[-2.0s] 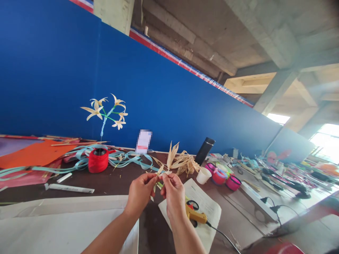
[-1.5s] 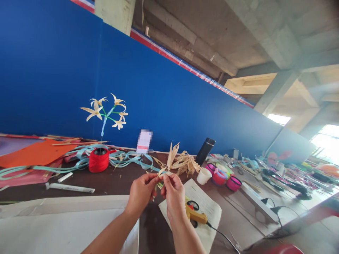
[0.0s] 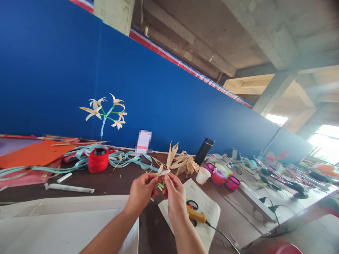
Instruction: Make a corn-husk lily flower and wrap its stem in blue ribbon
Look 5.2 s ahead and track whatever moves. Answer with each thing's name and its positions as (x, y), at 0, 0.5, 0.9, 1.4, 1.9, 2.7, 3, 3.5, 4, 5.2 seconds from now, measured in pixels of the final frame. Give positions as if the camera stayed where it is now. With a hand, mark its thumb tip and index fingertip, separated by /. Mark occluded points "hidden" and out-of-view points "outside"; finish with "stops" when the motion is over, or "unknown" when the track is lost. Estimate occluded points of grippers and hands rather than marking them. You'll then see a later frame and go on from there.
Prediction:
yellow hot glue gun: (193, 214) (193, 214) (193, 214) (193, 214) (193, 214) (193, 214) (193, 214) (186, 206) (193, 194) (179, 199)
right hand: (166, 175)/(164, 176) (164, 174)/(164, 179) (165, 175)/(164, 180) (164, 175)/(164, 180) (164, 174)/(164, 180) (166, 175)/(164, 176) (185, 184)/(184, 184) (199, 224)/(190, 209) (193, 206)/(190, 201) (176, 213)/(177, 209)

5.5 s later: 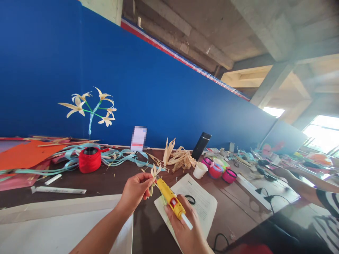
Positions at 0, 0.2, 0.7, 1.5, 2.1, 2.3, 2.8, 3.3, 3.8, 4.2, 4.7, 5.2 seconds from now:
small corn-husk lily with green stem: (155, 177) (155, 177) (156, 177) (155, 178) (158, 176) (155, 176) (156, 177) (158, 179) (159, 179) (160, 179) (163, 184) (162, 189)
yellow hot glue gun: (171, 198) (171, 198) (172, 199) (171, 200) (170, 198) (172, 205) (175, 205) (172, 212) stops
left hand: (155, 177)/(153, 180) (155, 178)/(153, 180) (156, 177)/(154, 180) (156, 178)/(154, 180) (155, 181)/(156, 181) (155, 178)/(155, 178) (156, 177)/(155, 178) (158, 179)/(155, 181) (158, 179)/(156, 181) (160, 181)/(158, 183) (163, 186)/(160, 189) (164, 193)/(162, 194)
right hand: (170, 210)/(172, 207) (170, 212)/(172, 208) (169, 212)/(171, 204) (172, 210)/(172, 206) (170, 209)/(170, 203) (170, 216)/(172, 210) (184, 215)/(178, 201) (170, 181)/(168, 177) (163, 175)/(162, 178) (162, 175)/(162, 174) (166, 174)/(161, 169) (169, 180)/(158, 183)

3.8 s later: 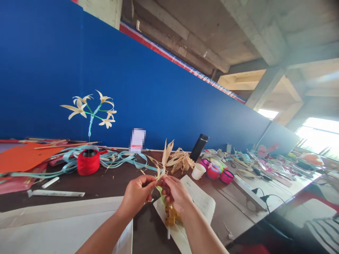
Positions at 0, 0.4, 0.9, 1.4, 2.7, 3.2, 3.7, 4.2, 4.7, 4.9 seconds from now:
small corn-husk lily with green stem: (158, 181) (160, 180) (162, 185) (162, 190) (158, 187) (157, 183) (157, 181) stops
left hand: (158, 180)/(155, 182) (159, 182)/(158, 184) (162, 188)/(160, 190) (164, 194)/(161, 195) (161, 188)/(158, 192) (160, 182)/(156, 187) (158, 181)/(155, 184) stops
right hand: (163, 176)/(161, 179) (162, 176)/(161, 175) (165, 175)/(161, 171) (168, 181)/(157, 184) (169, 185)/(157, 190) (174, 176)/(156, 173) (159, 183)/(159, 183) (160, 179)/(160, 183) stops

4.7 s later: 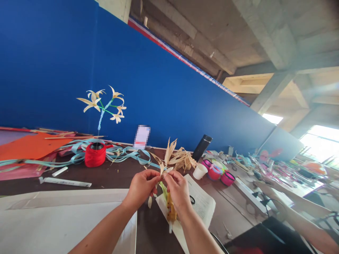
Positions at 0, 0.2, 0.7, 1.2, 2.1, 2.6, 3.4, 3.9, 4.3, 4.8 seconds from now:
right hand: (165, 172)/(166, 182) (165, 173)/(164, 181) (164, 174)/(164, 182) (164, 173)/(165, 179) (164, 176)/(162, 177) (164, 174)/(161, 172) stops

